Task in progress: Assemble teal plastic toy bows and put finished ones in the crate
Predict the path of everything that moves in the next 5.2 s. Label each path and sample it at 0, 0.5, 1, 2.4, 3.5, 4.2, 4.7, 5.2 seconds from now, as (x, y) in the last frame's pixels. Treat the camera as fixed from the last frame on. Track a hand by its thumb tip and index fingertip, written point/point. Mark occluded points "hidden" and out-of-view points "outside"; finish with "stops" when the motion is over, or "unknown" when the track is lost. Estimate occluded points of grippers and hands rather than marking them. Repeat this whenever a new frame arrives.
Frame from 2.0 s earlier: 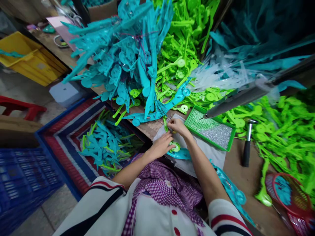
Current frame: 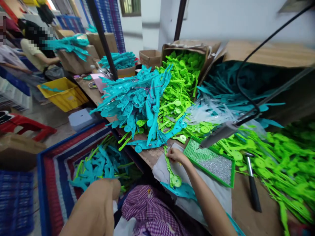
thin dark red bowstring: hidden hidden hidden hidden (194, 177) (195, 178) (172, 163) (171, 165)

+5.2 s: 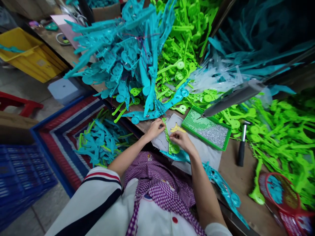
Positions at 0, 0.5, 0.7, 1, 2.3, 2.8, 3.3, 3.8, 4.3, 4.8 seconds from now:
thin dark red bowstring: (169, 134) (168, 133) (168, 133) (167, 132) (196, 154) (195, 154) (195, 155) (194, 155) (195, 155) hidden
left hand: (164, 127)/(165, 128) (164, 127)/(165, 128) (165, 127)/(165, 128) (164, 127)/(165, 128) (165, 127)/(165, 128) (167, 134)/(165, 127) stops
right hand: (171, 138)/(170, 138) (169, 139)/(171, 139) (169, 139)/(170, 137) (168, 140)/(169, 137) (168, 140)/(168, 141) (168, 140)/(169, 141) (169, 140)/(169, 141) (170, 139)/(171, 141) (170, 139)/(171, 141) (170, 148)/(169, 144)

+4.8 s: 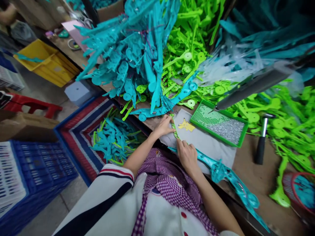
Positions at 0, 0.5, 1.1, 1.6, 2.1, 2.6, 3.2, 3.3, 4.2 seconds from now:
left hand: (174, 131)/(173, 123) (178, 136)/(179, 135) (176, 138)/(178, 137) (176, 138)/(178, 137) (178, 140)/(179, 139) (178, 140)/(179, 139) (176, 141)/(186, 147) stops
right hand: (178, 144)/(177, 140) (180, 144)/(179, 142) (184, 142)/(185, 144) (182, 142)/(183, 142) (183, 142)/(183, 142) (190, 148)/(186, 145) (194, 150)/(191, 148) (194, 149)/(192, 149) (197, 153)/(197, 153)

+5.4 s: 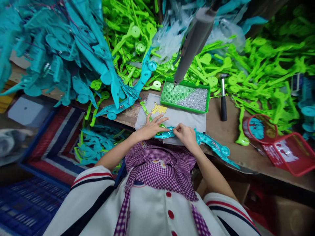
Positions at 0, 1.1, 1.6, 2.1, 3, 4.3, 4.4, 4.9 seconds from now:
teal plastic bow body: (199, 138) (205, 138) (207, 139) (206, 138) (199, 137) (207, 139) (209, 138) (212, 138)
thin dark red bowstring: (171, 130) (179, 132) (179, 132) (180, 131) (203, 135) (221, 140) (221, 141) hidden
left hand: (156, 129)/(170, 131) (155, 129)/(169, 131) (155, 129)/(169, 131) (156, 124)/(169, 120) (187, 138)/(190, 130) (210, 130)/(210, 131) (208, 128)/(207, 129) (199, 128)/(195, 127)
right hand: (175, 129)/(175, 130) (183, 131)/(182, 132) (183, 130)/(184, 132) (185, 131)/(184, 131) (208, 135)/(208, 136) (228, 147)/(224, 146) (231, 150)/(228, 150) (244, 127)/(247, 111)

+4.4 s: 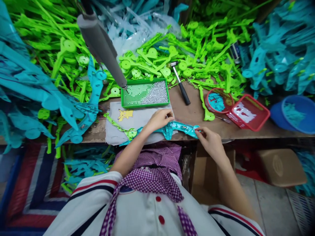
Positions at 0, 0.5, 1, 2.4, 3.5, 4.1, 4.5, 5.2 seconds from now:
teal plastic bow body: (168, 130) (167, 130) (152, 131) (159, 124) (163, 128) stops
clear plastic limb cover: hidden hidden hidden hidden (93, 136) (105, 117) (121, 137) (100, 119)
left hand: (173, 119)/(172, 120) (165, 121)/(163, 121) (121, 134)/(122, 130) (113, 60)/(116, 57) (95, 140)/(93, 137) (104, 117)/(106, 110) (119, 136)/(114, 127) (102, 123)/(99, 117)
right hand: (197, 132)/(196, 132) (199, 107)/(196, 93) (107, 103)/(104, 100) (140, 125)/(139, 125) (126, 141)/(127, 134) (133, 144)/(135, 134) (125, 147)/(124, 137) (92, 114)/(90, 105)

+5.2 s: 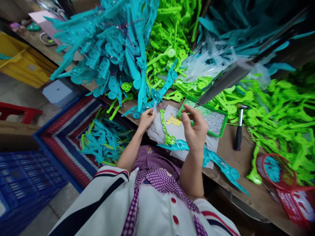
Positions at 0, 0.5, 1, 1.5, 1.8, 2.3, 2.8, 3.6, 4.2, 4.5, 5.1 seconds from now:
clear plastic limb cover: (155, 111) (160, 126) (162, 129) (162, 132) (163, 134) (163, 133) (161, 128) (159, 126) (158, 125) (162, 114) (174, 65)
left hand: (155, 115)/(154, 109) (161, 127)/(157, 121) (162, 126)/(159, 118) (162, 127)/(163, 118) (162, 127)/(163, 120) (163, 126)/(162, 118) (163, 126)/(162, 120) (162, 125)/(161, 120) (159, 123)/(158, 119) (166, 113)/(166, 109) (180, 74)/(185, 74)
right hand: (184, 115)/(183, 106) (179, 139)/(178, 134) (171, 143)/(171, 136) (170, 142)/(171, 137) (170, 142)/(171, 137) (173, 138)/(172, 130) (172, 120)/(170, 115) (172, 142)/(170, 135) (176, 146)/(173, 142) (180, 150)/(177, 146) (181, 149)/(178, 145)

